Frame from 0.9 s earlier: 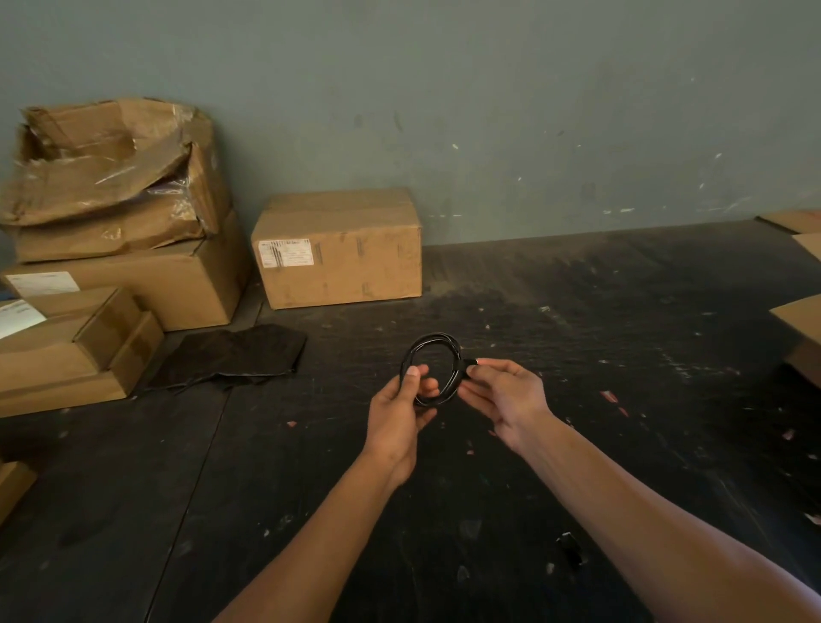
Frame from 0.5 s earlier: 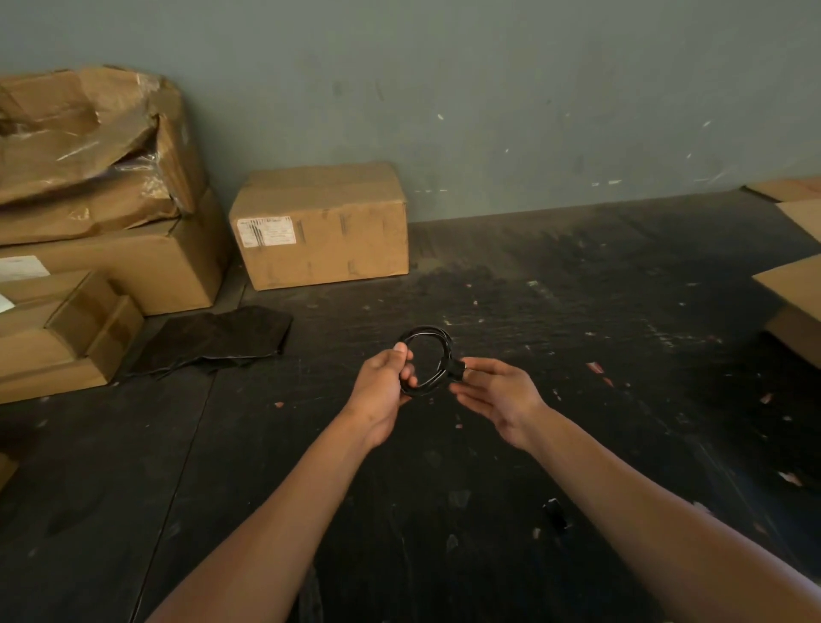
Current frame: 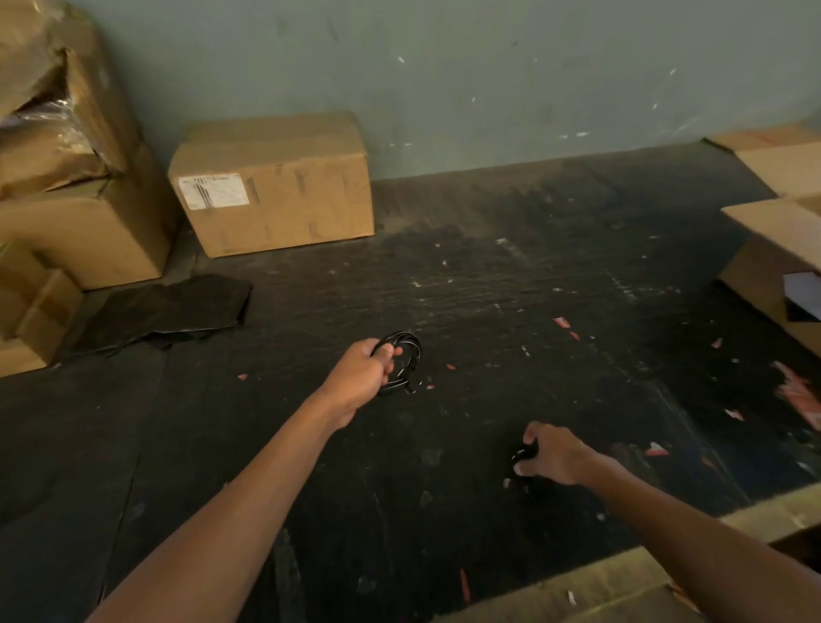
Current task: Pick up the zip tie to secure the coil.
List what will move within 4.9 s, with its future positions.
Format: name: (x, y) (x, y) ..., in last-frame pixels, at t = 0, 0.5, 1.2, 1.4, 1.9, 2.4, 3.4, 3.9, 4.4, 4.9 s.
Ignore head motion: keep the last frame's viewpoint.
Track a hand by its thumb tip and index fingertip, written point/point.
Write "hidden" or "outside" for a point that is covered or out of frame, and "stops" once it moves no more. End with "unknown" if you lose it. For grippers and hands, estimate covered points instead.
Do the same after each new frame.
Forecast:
coiled black cable: (396, 361) (405, 402) (397, 353) (400, 349) (388, 339) (397, 329) (394, 331) (390, 332) (377, 331) (387, 345)
small black zip tie: (523, 453) (453, 394) (398, 332) (411, 318) (374, 319) (371, 314) (365, 303) (357, 305) (352, 303) (376, 318)
left hand: (386, 344)/(401, 353) (405, 370)/(420, 372) (391, 335)/(403, 358) (393, 336)/(404, 359) (372, 324)/(387, 332) (384, 325)/(380, 314) (381, 324)/(382, 313) (380, 325)/(372, 317) (372, 326)/(361, 315) (390, 347)/(382, 328)
right hand: (519, 467)/(521, 441) (460, 408)/(455, 389) (405, 340)/(400, 340) (424, 322)/(426, 316) (395, 331)/(395, 323) (397, 341)/(396, 340) (388, 334)/(381, 321) (388, 334)/(379, 321) (388, 353)/(374, 325) (397, 325)/(392, 317)

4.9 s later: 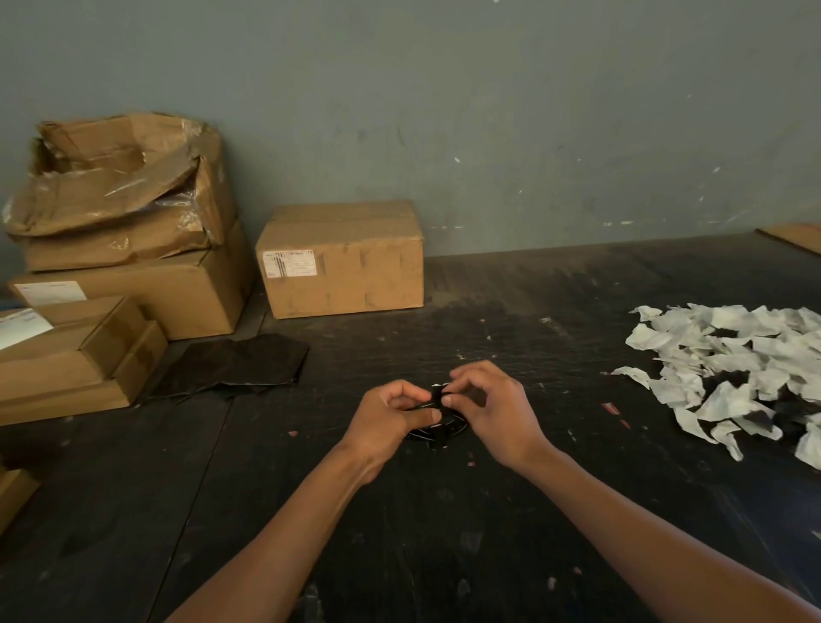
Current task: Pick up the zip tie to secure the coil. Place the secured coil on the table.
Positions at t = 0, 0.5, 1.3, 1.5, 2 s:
coiled black cable: (436, 417) (443, 426) (423, 459) (417, 477) (411, 459)
left hand: (439, 419)/(433, 401) (440, 414)/(440, 398) (410, 452)/(405, 437) (401, 475)/(403, 451) (393, 447)/(389, 423)
right hand: (448, 399)/(443, 391) (449, 396)/(445, 393) (455, 440)/(444, 434) (431, 465)/(433, 455) (423, 444)/(429, 432)

